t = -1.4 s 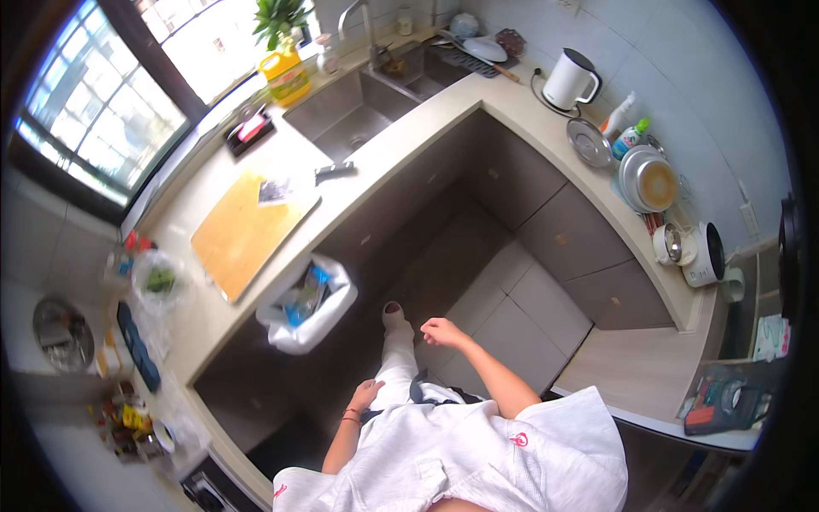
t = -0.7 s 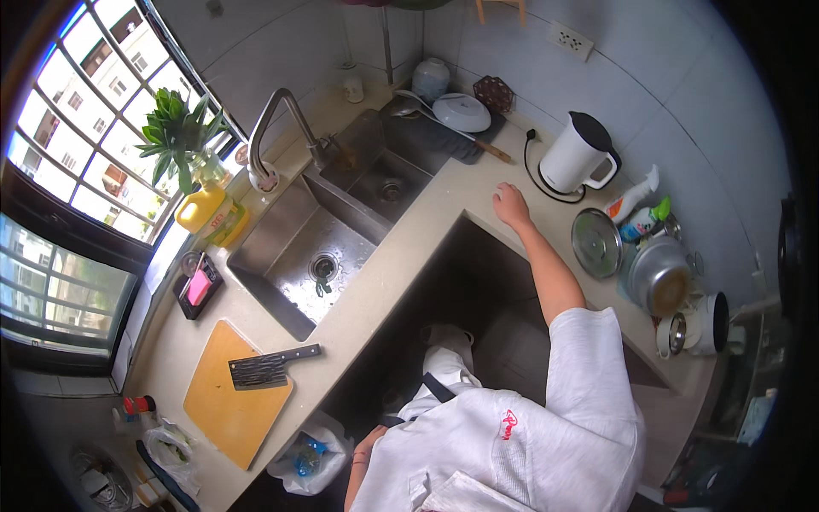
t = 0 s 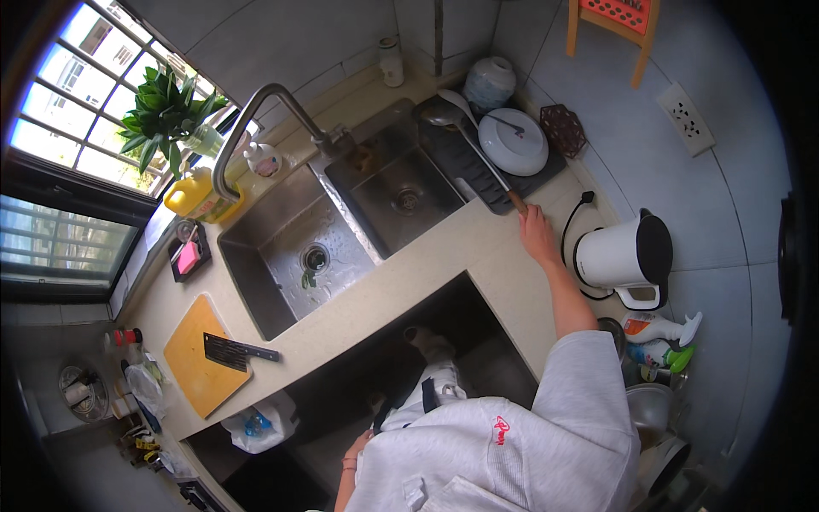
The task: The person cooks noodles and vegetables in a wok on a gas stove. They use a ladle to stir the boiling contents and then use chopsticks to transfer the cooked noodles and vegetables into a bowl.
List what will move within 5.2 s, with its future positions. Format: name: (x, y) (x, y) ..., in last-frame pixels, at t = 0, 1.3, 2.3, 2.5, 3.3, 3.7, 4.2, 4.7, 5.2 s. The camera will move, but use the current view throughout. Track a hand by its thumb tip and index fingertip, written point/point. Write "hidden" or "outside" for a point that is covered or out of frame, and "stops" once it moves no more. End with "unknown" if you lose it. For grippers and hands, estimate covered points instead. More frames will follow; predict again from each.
metal spatula with wooden handle: (480, 154) (429, 259) (307, 274) (307, 277) (307, 286) (272, 412) outside outside outside
left hand: (376, 434)/(374, 429) (436, 366)/(434, 347) (343, 344)/(347, 352) (341, 344)/(344, 352) (331, 348)/(331, 362) (327, 455)/(332, 455) outside outside outside
right hand: (520, 217)/(527, 210) (487, 358)/(488, 368) (412, 207)/(414, 206) (409, 190)/(411, 187) (485, 202)/(488, 183) (347, 378)/(354, 382) outside outside outside

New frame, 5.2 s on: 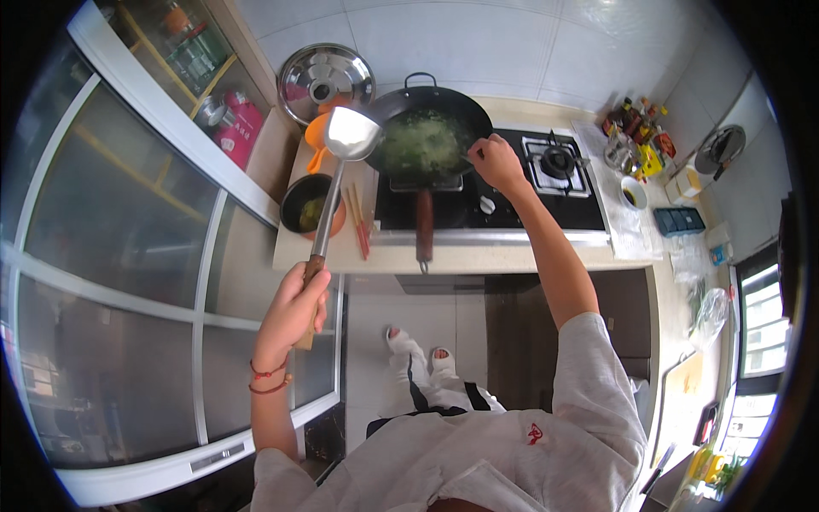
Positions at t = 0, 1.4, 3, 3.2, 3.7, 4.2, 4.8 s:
metal spatula with wooden handle: (330, 205) (363, 127) (361, 143) (364, 141) (362, 130) (377, 131) (391, 129)
small steel ladle: hidden (447, 104) (453, 129) (457, 130) (472, 119) (484, 127) (637, 285)
left hand: (324, 270)/(327, 277) (351, 144)/(354, 153) (354, 159)/(358, 170) (357, 158)/(363, 169) (351, 149)/(361, 157) (343, 149)/(357, 158) (345, 142)/(361, 151)
right hand: (471, 149)/(477, 148) (442, 108)/(445, 110) (482, 146)/(471, 139) (486, 150)/(470, 142) (490, 118)/(485, 116) (525, 131)/(510, 138) (633, 314)/(633, 313)

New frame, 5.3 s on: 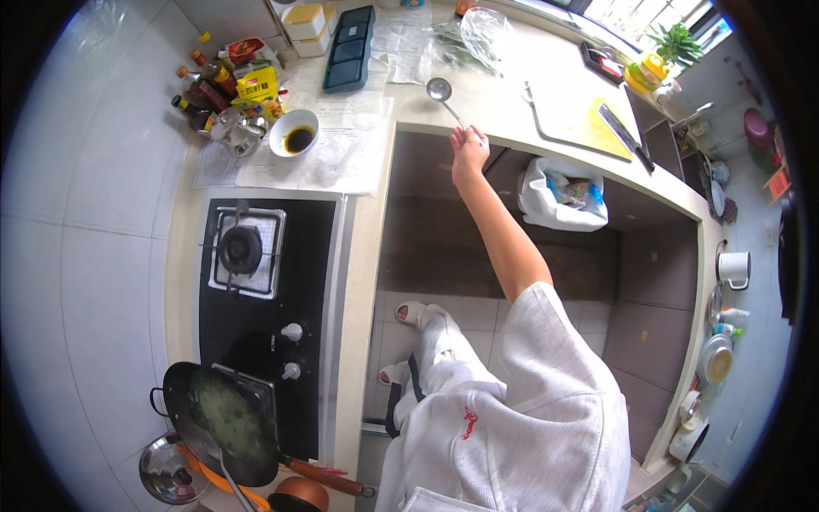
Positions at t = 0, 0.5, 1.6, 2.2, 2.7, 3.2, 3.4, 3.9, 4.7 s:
metal spatula with wooden handle: (234, 485) (243, 474) (256, 452) (184, 419) (203, 395) (250, 408) (259, 410) (255, 420) (236, 411)
left hand: outside outside/(260, 509) (301, 462)/(302, 450) (334, 452)/(339, 444) (339, 449)/(344, 449) (339, 455)/(342, 454) (338, 456)/(341, 454) (330, 452)/(347, 442) (318, 503)/(324, 499)
right hand: (469, 127)/(469, 125) (493, 129)/(486, 137) (275, 464)/(300, 460) (174, 411)/(178, 392) (193, 387)/(202, 370) (264, 403)/(272, 398) (273, 407)/(280, 404) (265, 418)/(269, 412) (260, 401)/(259, 390)

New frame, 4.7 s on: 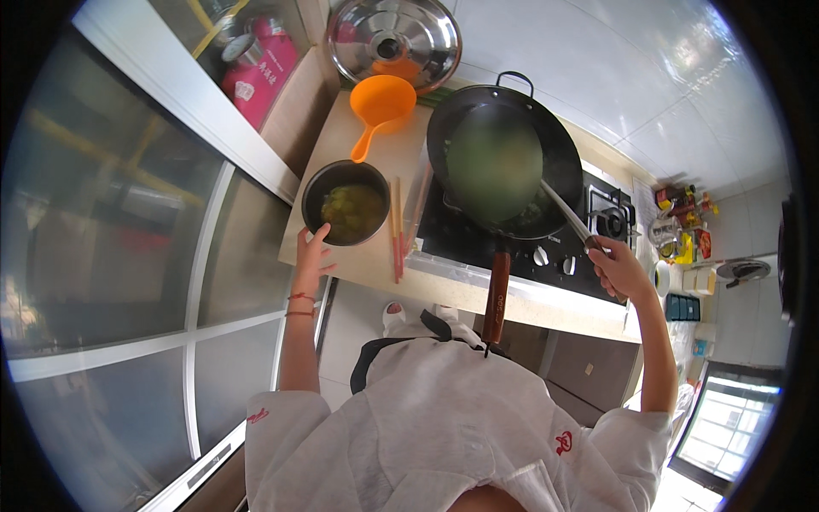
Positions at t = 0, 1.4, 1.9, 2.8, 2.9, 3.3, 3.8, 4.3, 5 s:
metal spatula with wooden handle: (563, 209) (532, 197) (528, 215) (534, 221) (534, 221) (534, 221) (534, 221) (517, 202) (516, 209)
orange plastic water scoop: (380, 106) (384, 105) (354, 73) (663, 334) (664, 340) (671, 323) stops
copper-colored pot with dark interior: (346, 204) (348, 210) (348, 210) (348, 210) (348, 210) (348, 210) (324, 212) (344, 213) (359, 151)
left hand: (326, 226)/(311, 227) (366, 151)/(341, 137) (335, 123)/(323, 123) (536, 241)/(532, 215) (475, 179)/(470, 164) (386, 155)/(379, 138) (294, 235)/(282, 238) (322, 238)/(323, 220) (345, 176)/(338, 175)
right hand: (590, 252)/(584, 247) (556, 234)/(545, 228) (537, 247)/(540, 249) (634, 340)/(624, 334) (641, 341)/(631, 336) (657, 326)/(645, 321) (594, 291)/(581, 280) (531, 243)/(524, 260) (536, 260)/(534, 275)

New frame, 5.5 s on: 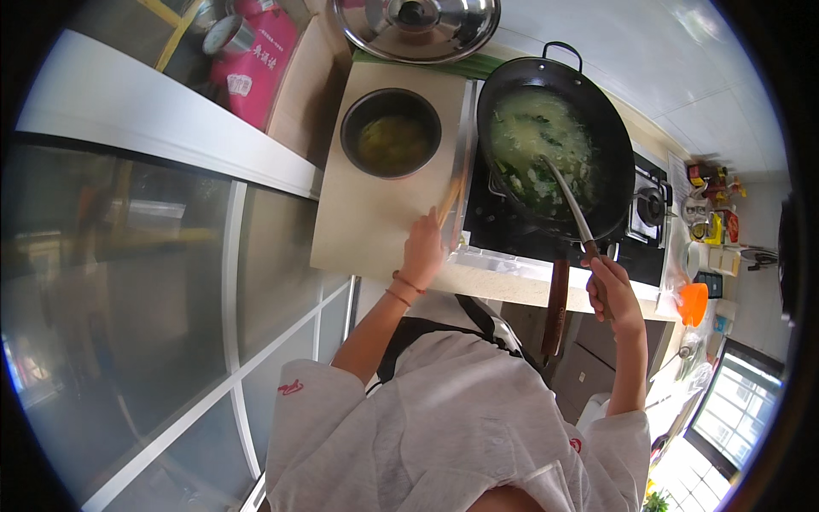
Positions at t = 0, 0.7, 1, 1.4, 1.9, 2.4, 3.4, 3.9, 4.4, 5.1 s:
metal spatula with wooden handle: (572, 205) (587, 217) (602, 211) (624, 225) (674, 194) (671, 158) (605, 226) (615, 230) (648, 231) (594, 205)
pair of red-ended wooden chopsticks: (443, 215) (397, 237) stops
left hand: (439, 234)/(438, 217) (356, 168)/(346, 161) (375, 151)/(357, 145) (373, 157)/(364, 149) (368, 154)/(361, 150) (368, 158)/(358, 150) (365, 162)/(361, 154) (371, 159)/(361, 152) (369, 159)/(355, 149) (369, 158)/(353, 152)
right hand: (594, 259)/(583, 267) (615, 270)/(602, 279) (632, 274)/(614, 282) (654, 286)/(651, 291) (723, 247)/(727, 248) (715, 187)/(717, 187) (621, 247)/(613, 255) (643, 277)/(636, 279) (694, 260)/(693, 277) (622, 252)/(614, 260)

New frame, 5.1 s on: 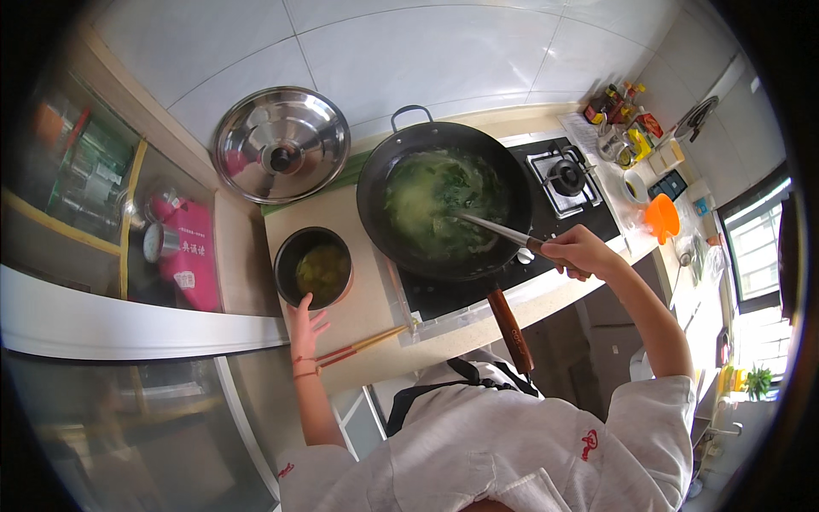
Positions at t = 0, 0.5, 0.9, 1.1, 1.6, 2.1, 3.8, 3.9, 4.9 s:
metal spatula with wooden handle: (496, 228) (478, 236) (473, 228) (473, 228) (494, 224) (501, 224) (476, 245) (477, 241) (518, 213)
copper-colored pot with dark interior: (314, 269) (312, 268) (313, 267) (313, 268) (315, 260) (304, 256) (312, 286) (311, 286) (306, 276)
left hand: (310, 294)/(299, 293) (311, 299)/(304, 297) (310, 299)/(302, 296) (311, 299)/(304, 290) (307, 293)/(316, 288) (295, 297)/(306, 288) (306, 324)/(302, 304) (304, 325)/(300, 304) (298, 319)/(305, 301)
right hand: (544, 247)/(543, 258) (522, 262)/(517, 270) (514, 261)/(509, 267) (515, 264)/(509, 271) (542, 265)/(534, 272) (555, 272)/(545, 274) (508, 288)/(511, 310) (510, 284)/(513, 306) (557, 257)/(558, 285)

